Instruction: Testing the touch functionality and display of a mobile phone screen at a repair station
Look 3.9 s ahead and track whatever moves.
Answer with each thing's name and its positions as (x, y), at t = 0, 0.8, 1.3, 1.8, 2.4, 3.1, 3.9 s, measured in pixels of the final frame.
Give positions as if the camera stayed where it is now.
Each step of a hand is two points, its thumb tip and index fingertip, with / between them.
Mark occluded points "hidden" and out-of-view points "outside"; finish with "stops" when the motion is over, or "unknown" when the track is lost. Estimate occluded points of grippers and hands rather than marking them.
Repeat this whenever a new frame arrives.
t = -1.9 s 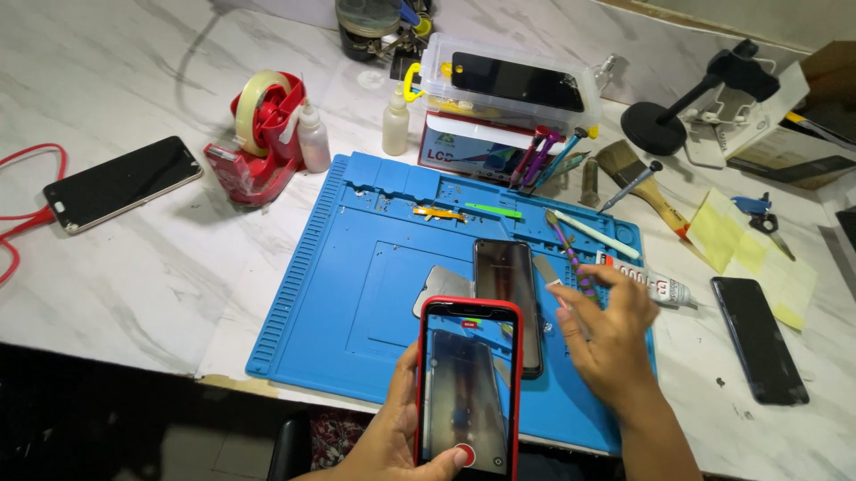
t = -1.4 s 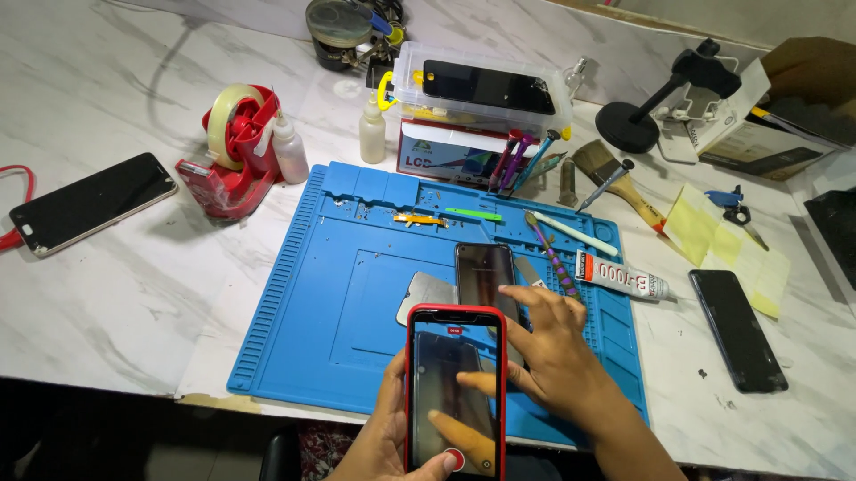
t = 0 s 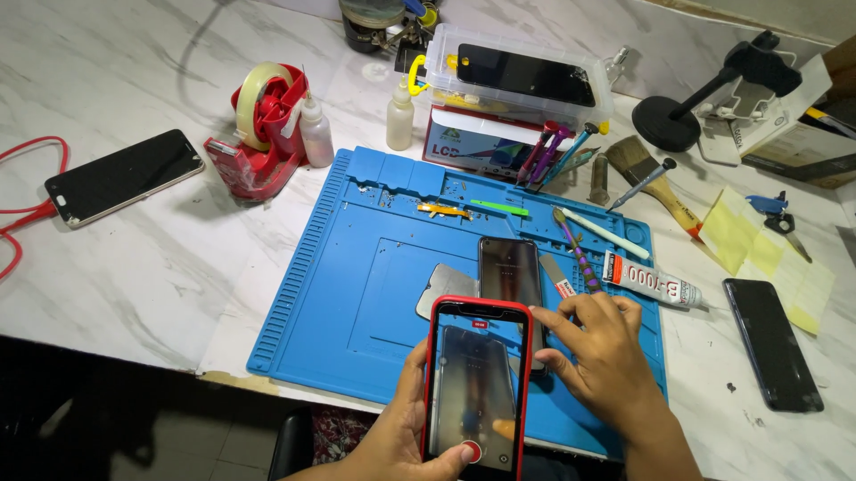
smartphone in a red case: (477, 390) (473, 389) (470, 388) (472, 388) (474, 389) (474, 388) (445, 366)
left hand: (475, 443)/(445, 332) (474, 438)/(440, 332) (470, 441)/(440, 330) (470, 438)/(443, 330) (471, 439)/(445, 330) (469, 439)/(443, 328) (452, 419)/(406, 322)
right hand: (538, 356)/(529, 318) (565, 336)/(529, 318) (557, 345)/(527, 334) (548, 354)/(518, 348) (532, 349)/(510, 345) (563, 343)/(530, 330) (564, 357)/(533, 342)

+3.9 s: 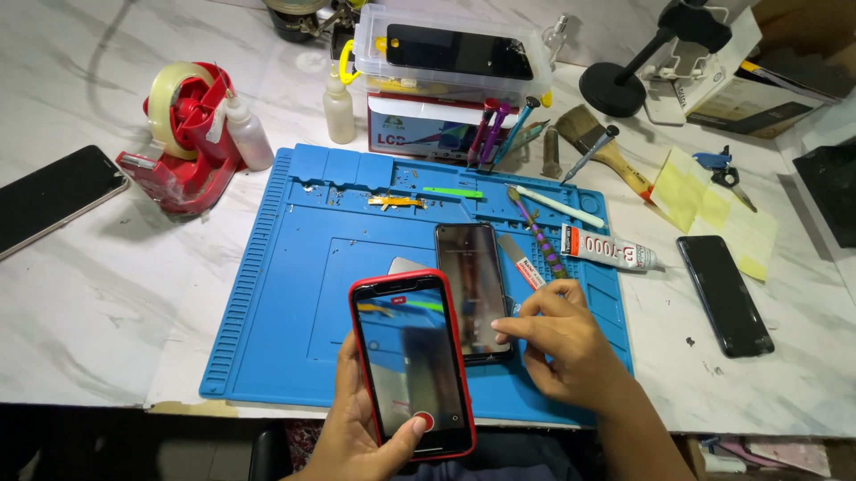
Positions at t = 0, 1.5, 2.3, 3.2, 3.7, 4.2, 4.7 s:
smartphone in a red case: (412, 363) (422, 371) (424, 372) (425, 373) (425, 373) (431, 378) (441, 385)
left hand: (424, 417)/(369, 324) (433, 424)/(385, 324) (432, 423)/(389, 324) (434, 425)/(389, 325) (435, 426)/(392, 326) (434, 431)/(397, 326) (439, 439)/(410, 333)
right hand: (532, 338)/(497, 328) (522, 345)/(499, 353) (533, 318)/(498, 307) (532, 331)/(490, 297) (526, 341)/(484, 328) (518, 340)/(484, 340) (503, 321)/(479, 290)

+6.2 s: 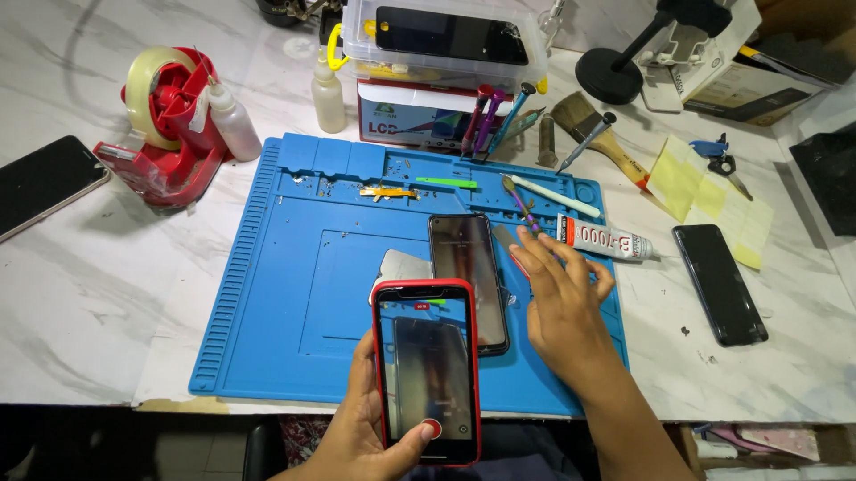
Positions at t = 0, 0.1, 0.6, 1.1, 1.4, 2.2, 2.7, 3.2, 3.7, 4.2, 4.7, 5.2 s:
right hand: (547, 299)/(509, 252) (544, 300)/(509, 251) (536, 307)/(487, 289) (528, 315)/(497, 306) (526, 319)/(487, 293) (523, 325)/(485, 317) (501, 308)/(478, 260) (517, 311)/(483, 282) (519, 311)/(480, 282) (513, 323)/(474, 318) (533, 309)/(485, 266) (552, 286)/(530, 267)

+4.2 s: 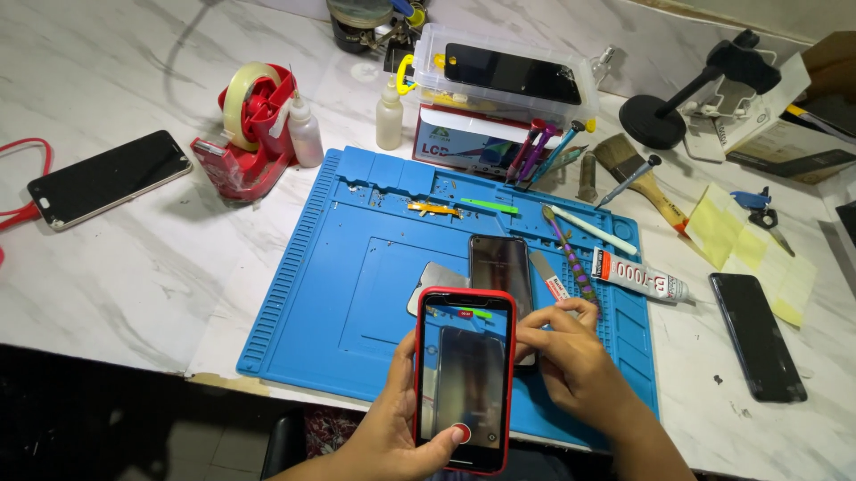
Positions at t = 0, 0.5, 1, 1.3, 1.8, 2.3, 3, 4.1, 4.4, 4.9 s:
smartphone in a red case: (464, 378) (462, 377) (463, 376) (463, 377) (469, 375) (467, 366) (448, 362) (444, 363) (443, 362) (437, 362)
left hand: (463, 428)/(434, 322) (463, 425)/(434, 321) (464, 428)/(434, 323) (463, 426)/(434, 321) (462, 425)/(442, 319) (460, 423)/(442, 310) (456, 411)/(413, 317) (454, 410)/(406, 316) (456, 408)/(408, 315) (450, 408)/(397, 315)
right hand: (548, 349)/(512, 338) (566, 339)/(524, 290) (590, 317)/(570, 295) (596, 321)/(577, 304) (600, 321)/(575, 314) (598, 325)/(578, 307) (565, 332)/(522, 306) (573, 329)/(552, 332) (552, 371)/(528, 387) (561, 363)/(534, 369)

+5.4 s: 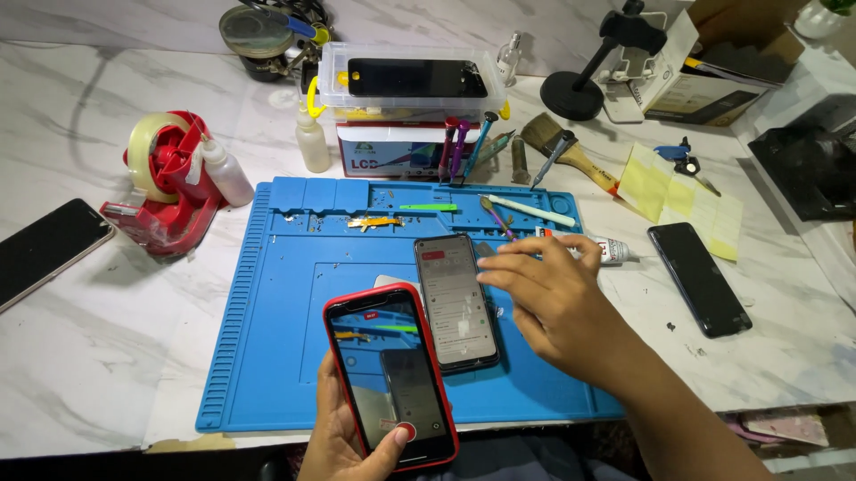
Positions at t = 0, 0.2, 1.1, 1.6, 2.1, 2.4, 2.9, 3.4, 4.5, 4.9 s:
smartphone in a red case: (392, 375) (389, 374) (392, 374) (395, 375) (397, 377) (399, 376) (400, 381) (401, 379) (421, 393) (424, 392)
left hand: (409, 422)/(350, 338) (406, 418)/(343, 338) (409, 421)/(351, 336) (410, 421)/(355, 336) (412, 423)/(356, 338) (414, 422)/(357, 339) (415, 430)/(362, 339) (415, 428)/(356, 339) (430, 447)/(387, 346) (431, 445)/(389, 344)
right hand: (519, 300)/(482, 286) (504, 295)/(465, 274) (527, 337)/(487, 325) (498, 324)/(444, 312) (524, 315)/(482, 297) (513, 319)/(477, 301) (488, 320)/(438, 307) (512, 322)/(464, 303) (462, 340)/(432, 319) (550, 327)/(499, 305)

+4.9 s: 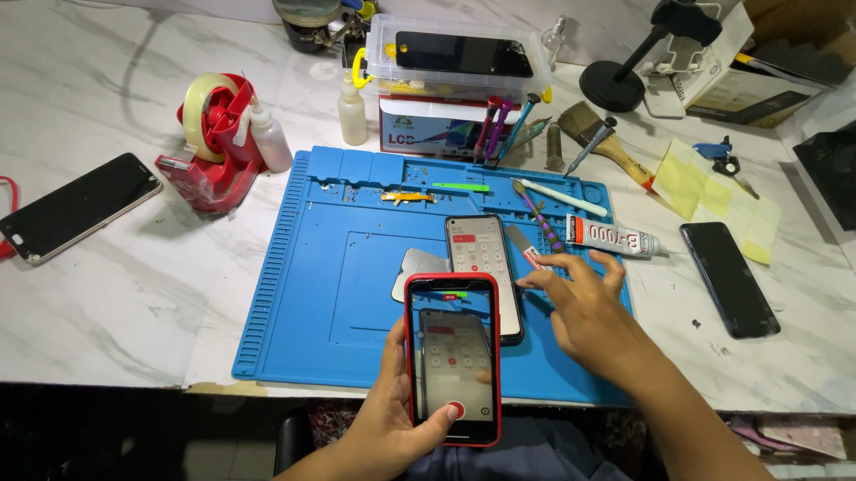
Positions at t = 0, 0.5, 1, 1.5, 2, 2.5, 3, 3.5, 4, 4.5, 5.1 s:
smartphone in a red case: (452, 358) (444, 351) (437, 349) (436, 349) (437, 348) (433, 347) (432, 349) (435, 350) (444, 349) (444, 349) (442, 339)
left hand: (457, 406)/(420, 311) (449, 400)/(408, 307) (446, 398)/(398, 306) (445, 400)/(397, 308) (445, 397)/(396, 306) (442, 398)/(393, 306) (440, 400)/(392, 307) (442, 399)/(391, 311) (452, 397)/(410, 305) (448, 407)/(413, 304) (440, 399)/(410, 300)
right hand: (575, 311)/(527, 285) (580, 316)/(531, 284) (531, 310)/(485, 285) (526, 305)/(483, 286) (577, 311)/(532, 281) (532, 305)/(497, 282) (513, 313)/(471, 284) (559, 347)/(518, 324) (525, 367)/(519, 354) (522, 405)/(520, 390) (506, 447)/(486, 413)

